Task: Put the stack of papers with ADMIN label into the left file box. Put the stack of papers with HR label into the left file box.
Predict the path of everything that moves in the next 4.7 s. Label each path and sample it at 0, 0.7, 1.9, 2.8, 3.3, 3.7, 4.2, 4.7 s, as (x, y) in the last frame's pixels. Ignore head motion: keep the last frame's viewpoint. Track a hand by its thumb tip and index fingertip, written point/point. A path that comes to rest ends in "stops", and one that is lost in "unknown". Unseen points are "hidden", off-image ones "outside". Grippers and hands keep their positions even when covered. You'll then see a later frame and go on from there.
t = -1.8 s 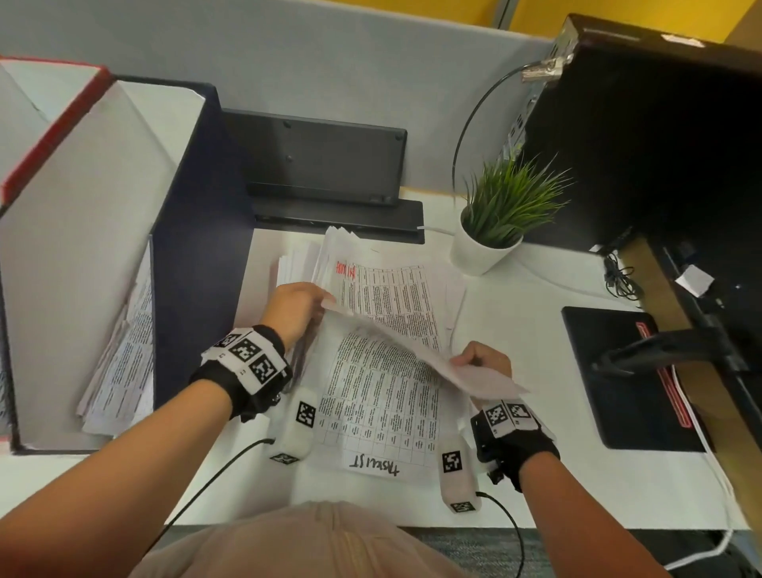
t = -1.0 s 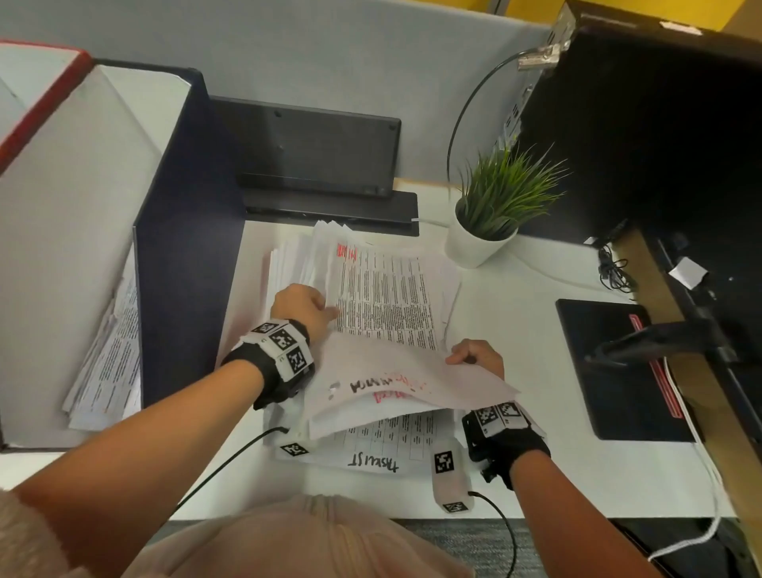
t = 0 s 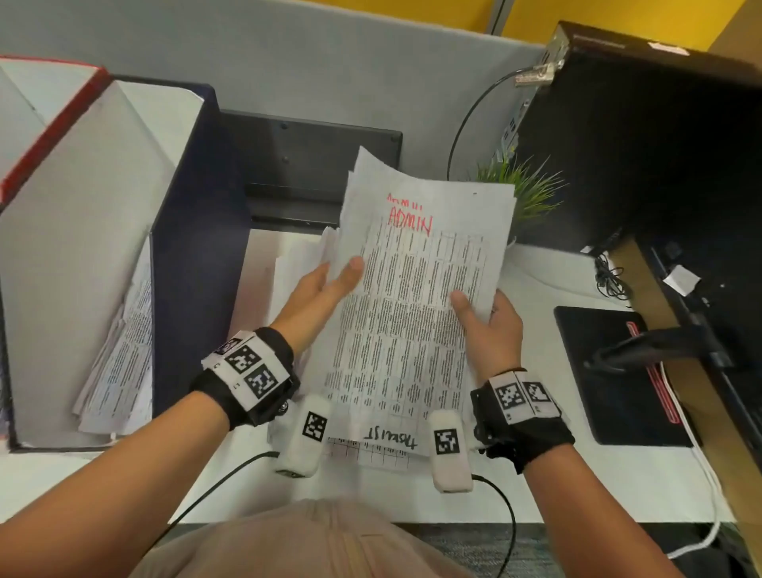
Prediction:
paper stack marked ADMIN and TASKLIST: (411, 310) (402, 267) (94, 223) (126, 354) stops
paper stack marked HR: (361, 377) (361, 377) (361, 377) (361, 377) (361, 377) (361, 377) (354, 343) (372, 358)
left hand: (365, 259)/(373, 259) (353, 242)/(344, 221) (66, 239)/(16, 233) (121, 218)/(120, 207) (315, 280)/(314, 269) (322, 325)/(306, 333) (305, 288)/(317, 281) (296, 292)/(308, 285)
right hand: (457, 290)/(464, 277) (434, 267)/(457, 245) (408, 371)/(445, 332) (403, 377)/(442, 333) (400, 374)/(441, 328) (397, 374)/(442, 323) (401, 350)/(436, 317) (416, 352)/(431, 343)

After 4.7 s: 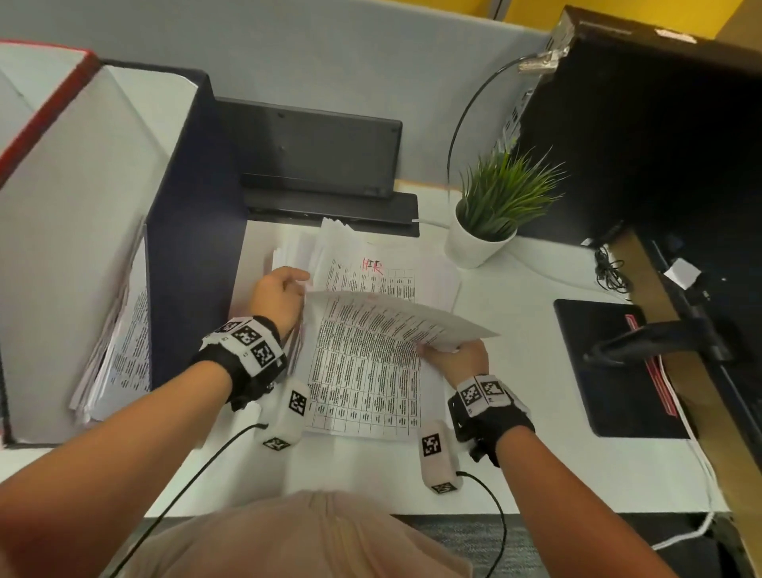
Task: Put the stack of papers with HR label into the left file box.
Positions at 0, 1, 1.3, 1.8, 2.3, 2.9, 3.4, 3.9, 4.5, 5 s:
paper stack marked HR: (371, 352) (367, 361) (370, 356) (372, 355) (372, 351) (375, 361) (376, 353) (376, 361) (380, 353) (375, 331)
left hand: (294, 285)/(307, 278) (314, 316)/(297, 323) (303, 296)/(303, 293) (308, 293)/(321, 293) (306, 277)/(310, 293) (314, 296)/(310, 311) (319, 307)/(327, 306) (327, 304)/(308, 312) (296, 302)/(323, 301) (320, 266)/(337, 278)
right hand: (416, 346)/(430, 337) (406, 351)/(425, 348) (414, 346)/(431, 341) (415, 352)/(439, 355) (423, 348)/(430, 349) (438, 358)/(439, 358) (438, 339)/(440, 308) (439, 358)/(432, 354) (452, 353)/(460, 350) (439, 316)/(449, 331)

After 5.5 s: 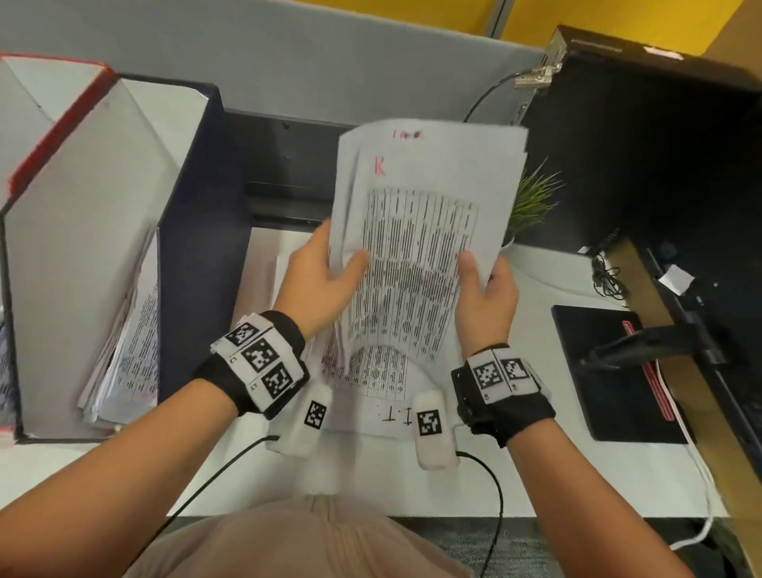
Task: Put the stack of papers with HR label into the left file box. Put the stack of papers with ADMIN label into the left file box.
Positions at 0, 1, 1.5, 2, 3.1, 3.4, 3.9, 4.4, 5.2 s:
paper stack marked HR: (414, 262) (390, 262) (130, 116) outside outside outside outside outside hidden
paper stack marked ADMIN and I.T: (379, 381) (379, 381) (379, 381) (379, 381) (379, 381) (379, 381) (379, 381) (371, 354) (380, 363)
left hand: (364, 248)/(357, 216) (349, 262)/(345, 266) (70, 85)/(68, 92) outside outside (321, 283)/(319, 269) (316, 318)/(307, 329) (318, 316)/(335, 314) (318, 310)/(313, 329)
right hand: (469, 252)/(472, 237) (416, 280)/(429, 267) (410, 286)/(427, 257) (397, 370)/(443, 332) (401, 377)/(449, 337) (397, 374)/(446, 335) (391, 382)/(432, 321) (416, 354)/(432, 324) (427, 358)/(428, 352)

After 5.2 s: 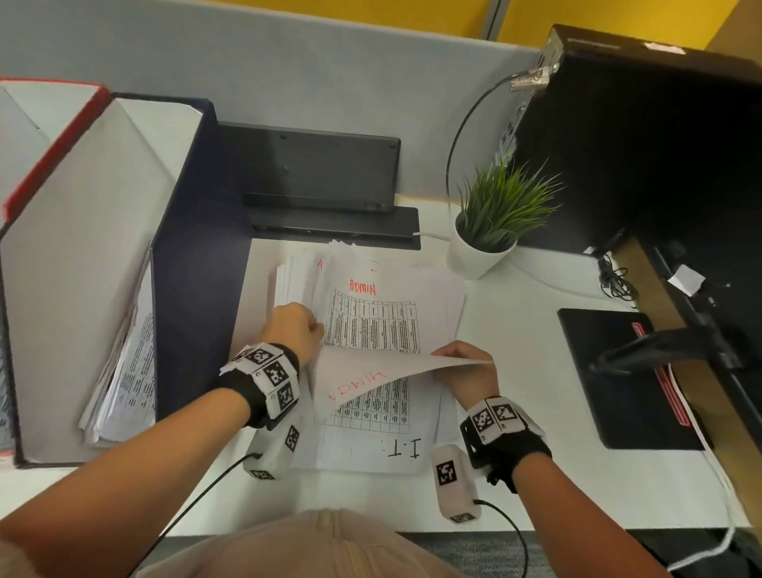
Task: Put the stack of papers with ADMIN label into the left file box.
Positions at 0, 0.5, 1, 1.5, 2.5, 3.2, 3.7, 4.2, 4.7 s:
paper stack marked ADMIN and I.T: (381, 375) (375, 363) (382, 376) (380, 372) (384, 380) (385, 372) (380, 354) (404, 287) (406, 279)
left hand: (318, 322)/(314, 341) (311, 311)/(328, 318) (337, 325)/(320, 326) (326, 309)/(333, 306) (343, 329)/(319, 334) (310, 324)/(327, 326) (315, 306)/(333, 305) (349, 278)/(345, 247) (350, 258)/(348, 241)
right hand: (431, 367)/(431, 361) (425, 354)/(443, 349) (439, 371)/(436, 368) (442, 368)/(456, 366) (449, 370)/(446, 368) (453, 364)/(460, 363) (444, 326)/(454, 344) (471, 276)/(471, 265) (455, 264)/(475, 246)

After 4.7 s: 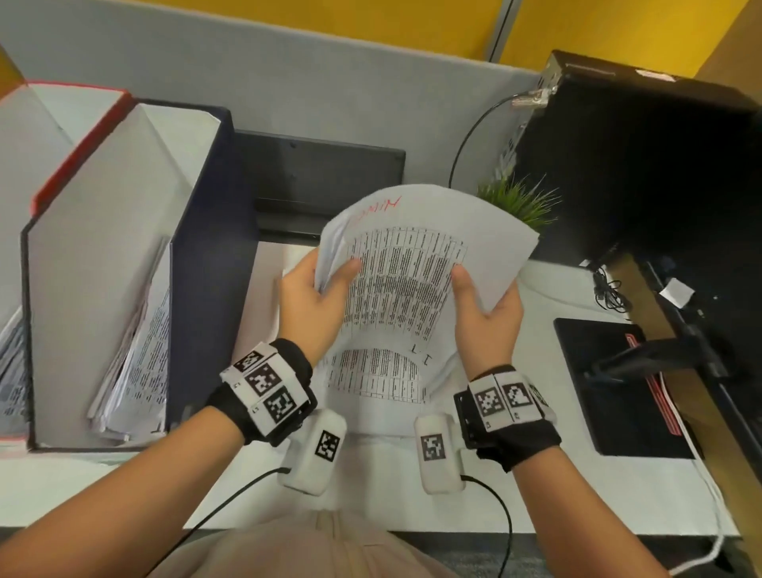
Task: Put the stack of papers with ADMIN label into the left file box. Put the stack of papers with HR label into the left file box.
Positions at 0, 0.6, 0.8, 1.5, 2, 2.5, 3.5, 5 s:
paper stack marked ADMIN and I.T: (411, 280) (390, 248) (281, 174) (126, 248) (158, 322) (152, 333) (139, 356) (139, 356)
paper stack marked H.R: (375, 379) (375, 379) (375, 379) (375, 379) (375, 379) (375, 379) (375, 379) (380, 355)
left hand: (358, 259)/(357, 243) (342, 274)/(335, 269) (247, 197)/(238, 212) (121, 261)/(96, 259) (137, 318)/(137, 311) (177, 137)/(188, 121) (321, 344)/(310, 354) (323, 310)/(329, 302)
right hand: (457, 268)/(476, 252) (427, 279)/(446, 260) (437, 269)/(448, 259) (407, 383)/(450, 342) (409, 386)/(452, 345) (408, 387)/(450, 344) (397, 404)/(434, 351) (422, 365)/(444, 344)

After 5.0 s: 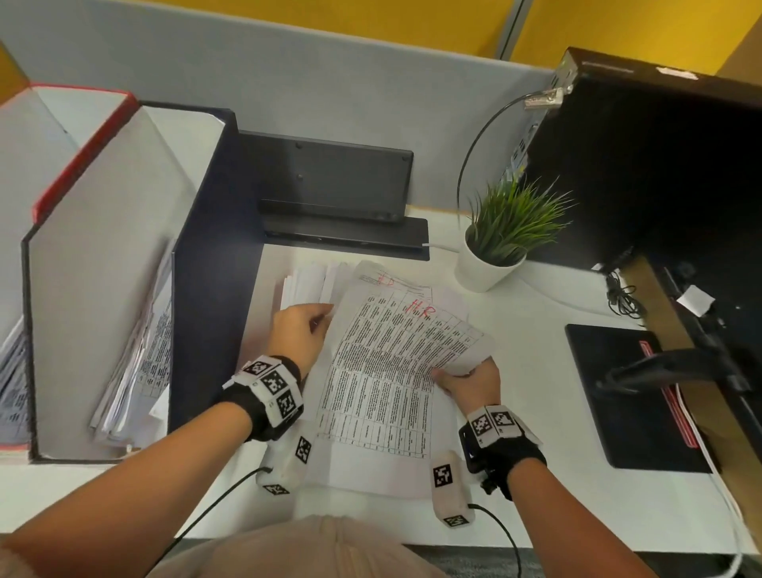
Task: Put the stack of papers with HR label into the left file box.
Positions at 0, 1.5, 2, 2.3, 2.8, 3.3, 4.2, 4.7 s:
paper stack marked H.R: (387, 375) (389, 387) (392, 384) (392, 381) (393, 388) (394, 379) (402, 340) (402, 295)
left hand: (328, 316)/(334, 308) (333, 326)/(324, 341) (332, 322)/(341, 320) (325, 322)/(335, 327) (334, 327)/(328, 338) (332, 324)/(346, 321) (326, 267)/(370, 303) (363, 281)/(361, 261)
right hand: (429, 373)/(451, 351) (449, 380)/(447, 372) (463, 373)/(465, 365) (454, 373)/(449, 365) (449, 372)/(448, 366) (459, 360)/(459, 355) (441, 324)/(450, 315) (440, 293)/(457, 276)

